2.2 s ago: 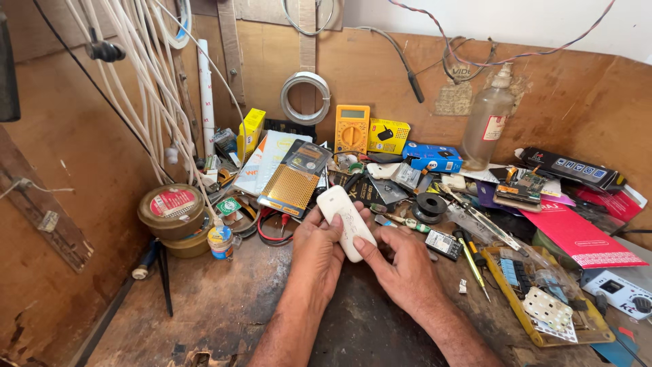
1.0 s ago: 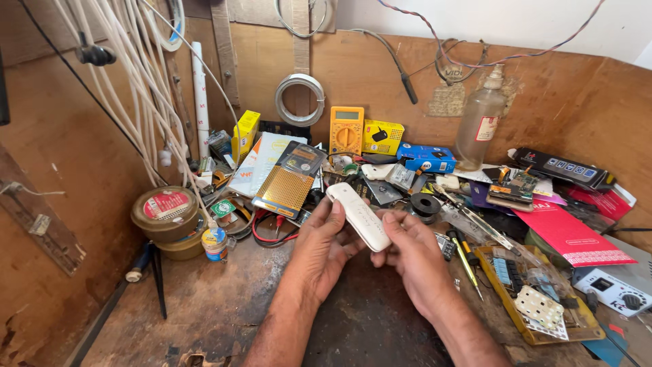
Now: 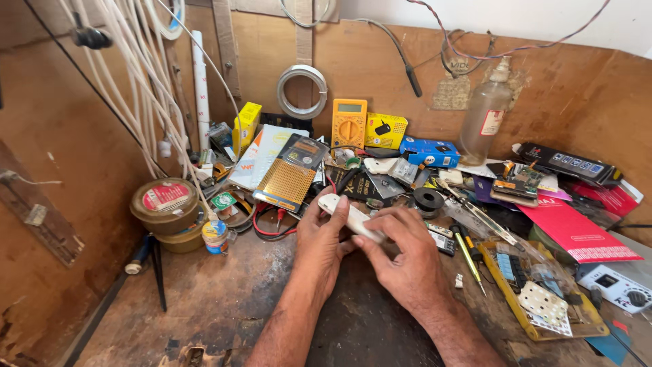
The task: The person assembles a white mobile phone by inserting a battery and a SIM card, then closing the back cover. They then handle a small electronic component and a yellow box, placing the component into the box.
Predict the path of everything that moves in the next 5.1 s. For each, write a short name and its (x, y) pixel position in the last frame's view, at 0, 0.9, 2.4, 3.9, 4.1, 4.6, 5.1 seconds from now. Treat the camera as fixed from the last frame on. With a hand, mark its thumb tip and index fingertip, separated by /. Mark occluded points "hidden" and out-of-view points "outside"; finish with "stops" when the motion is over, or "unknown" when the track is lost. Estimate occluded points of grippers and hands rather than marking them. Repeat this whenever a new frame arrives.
white mobile phone: (351, 217) (362, 222) (355, 232) (338, 238) stops
black phone battery with white label: (441, 242) (441, 242) (435, 239) (523, 233) (526, 235) (488, 231) (455, 243)
small clear plastic bag: hidden hidden hidden hidden hidden (430, 229) (410, 224)
left hand: (342, 203)/(334, 192) (378, 224)/(357, 192) (364, 226)/(365, 210) (463, 228)/(466, 220) (467, 222)/(468, 216) (420, 224)/(418, 223) (419, 231)/(415, 225)
right hand: (360, 241)/(368, 227) (381, 229)/(382, 216) (446, 233)/(444, 228) (509, 221)/(518, 220) (511, 221)/(521, 223) (463, 219)/(464, 213) (426, 233)/(425, 240)

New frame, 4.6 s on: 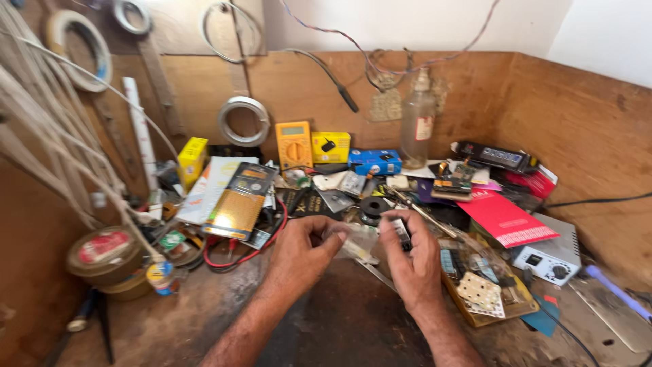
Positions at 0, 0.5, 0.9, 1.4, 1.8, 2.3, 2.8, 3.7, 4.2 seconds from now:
black phone battery with white label: (401, 233) (374, 250) (390, 218) (376, 225) (365, 230) (356, 242) (337, 248) (341, 265) (339, 257)
small clear plastic bag: (354, 239) (334, 237) (340, 246) (344, 256) (344, 263) (341, 269) (336, 257) (344, 262) (341, 251)
left hand: (343, 236)/(344, 234) (340, 243)/(340, 237) (341, 245)/(335, 256) (342, 254)/(337, 253) (344, 257)/(346, 250) (341, 255)/(343, 245) (335, 247)/(332, 227) (333, 246)/(338, 241) (331, 243)/(331, 234)
right hand: (381, 224)/(384, 218) (349, 244)/(351, 250) (389, 223)/(393, 206) (384, 228)/(380, 211) (379, 228)/(379, 208) (372, 234)/(374, 225) (365, 236)/(358, 234) (350, 253)/(347, 243) (353, 243)/(344, 246)

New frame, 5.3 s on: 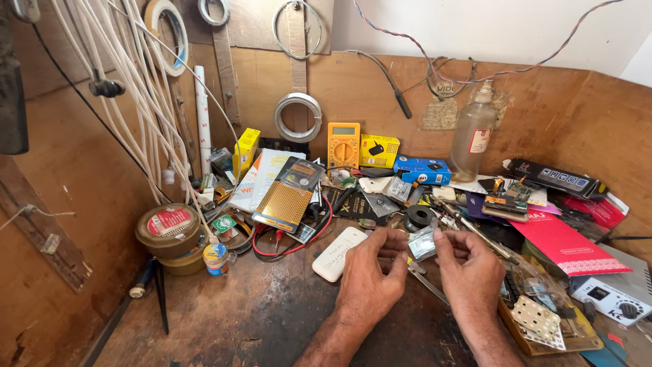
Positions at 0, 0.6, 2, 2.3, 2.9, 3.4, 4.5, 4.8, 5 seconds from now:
black phone battery with white label: (424, 244) (416, 238) (398, 260) (397, 260) (398, 262) (398, 261) (402, 256) (404, 253) (410, 248)
small clear plastic bag: (424, 243) (416, 236) (398, 258) (397, 258) (395, 259) (395, 258) (399, 254) (403, 251) (409, 246)
yellow and black battery package: (289, 194) (289, 194) (289, 194) (289, 194) (308, 184) (302, 204) (322, 299) (316, 303) (306, 302)
clear plastic blister cover: (302, 174) (302, 174) (302, 174) (302, 174) (311, 172) (308, 176) (351, 268) (368, 265) (374, 263)
left hand: (405, 255)/(404, 240) (400, 242)/(382, 209) (395, 254)/(399, 244) (370, 231)/(366, 212) (317, 173)/(290, 167) (316, 175)/(280, 165) (345, 278)/(337, 237) (374, 285)/(347, 232) (376, 283)/(347, 236)
right hand: (438, 237)/(444, 239) (435, 241)/(443, 228) (407, 258)/(407, 248) (409, 255)/(409, 250) (408, 256)/(409, 250) (410, 256)/(410, 249) (413, 250)/(414, 240) (415, 248)/(416, 239) (425, 244)/(426, 237)

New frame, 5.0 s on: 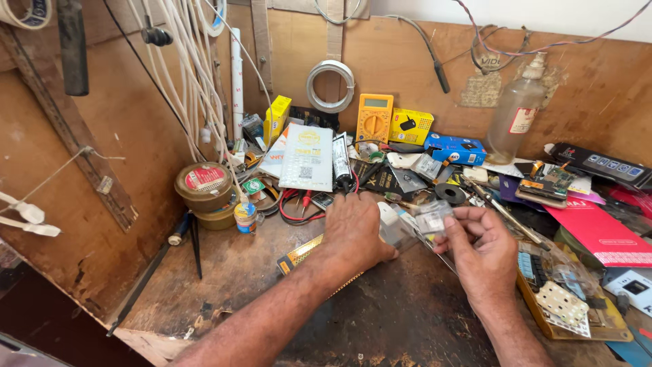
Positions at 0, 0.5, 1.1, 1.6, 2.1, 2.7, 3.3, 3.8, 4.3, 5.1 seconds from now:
black phone battery with white label: (433, 221) (435, 217) (422, 228) (418, 221) (421, 226) (430, 221) (436, 220) (440, 216) (388, 186) (369, 209)
small clear plastic bag: (432, 219) (435, 217) (422, 228) (418, 221) (421, 226) (430, 221) (436, 222) (440, 219) (388, 188) (369, 209)
yellow and black battery package: (331, 255) (349, 267) (349, 267) (349, 267) (349, 267) (359, 261) (356, 208) (357, 220) (333, 226) (322, 226)
clear plastic blister cover: (395, 233) (421, 212) (427, 223) (420, 216) (428, 222) (435, 217) (440, 215) (443, 210) (388, 177) (368, 202)
left hand: (395, 253)/(370, 205) (396, 214)/(399, 208) (404, 224)/(401, 212) (402, 223)/(390, 212) (409, 231)/(398, 211) (361, 277)/(331, 223) (343, 169)/(376, 181) (344, 176)/(394, 199) (342, 173)/(391, 196) (342, 174)/(384, 191)
right hand: (449, 219)/(451, 212) (453, 217)/(453, 206) (445, 227)/(437, 221) (449, 219)/(428, 217) (442, 232)/(437, 223) (448, 224)/(447, 218) (453, 220)/(452, 216) (460, 213)/(463, 200) (404, 176)/(404, 168) (375, 201)/(385, 185)

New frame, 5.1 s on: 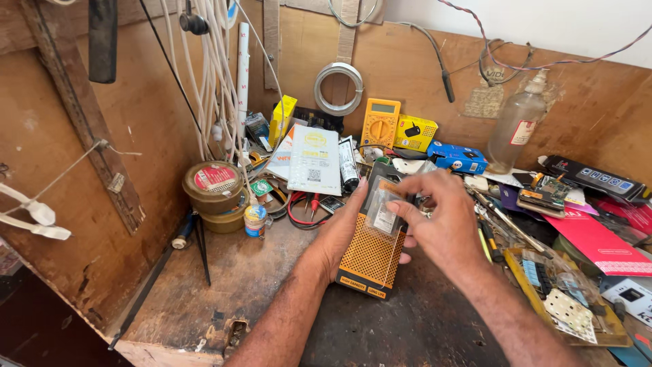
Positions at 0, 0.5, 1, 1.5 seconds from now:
black phone battery with white label: (385, 216) (371, 241) (373, 234) (443, 223)
small clear plastic bag: (385, 216) (371, 239) (373, 234) (443, 223)
yellow and black battery package: (375, 234) (378, 232) (380, 225) (448, 216)
clear plastic blister cover: (385, 209) (373, 231) (375, 230) (442, 218)
left hand: (358, 180)/(397, 198) (357, 182)/(384, 202) (343, 178)/(380, 192) (392, 204)/(384, 194)
right hand: (392, 208)/(402, 192) (380, 234)/(387, 221) (361, 256)/(389, 216) (419, 251)/(459, 221)

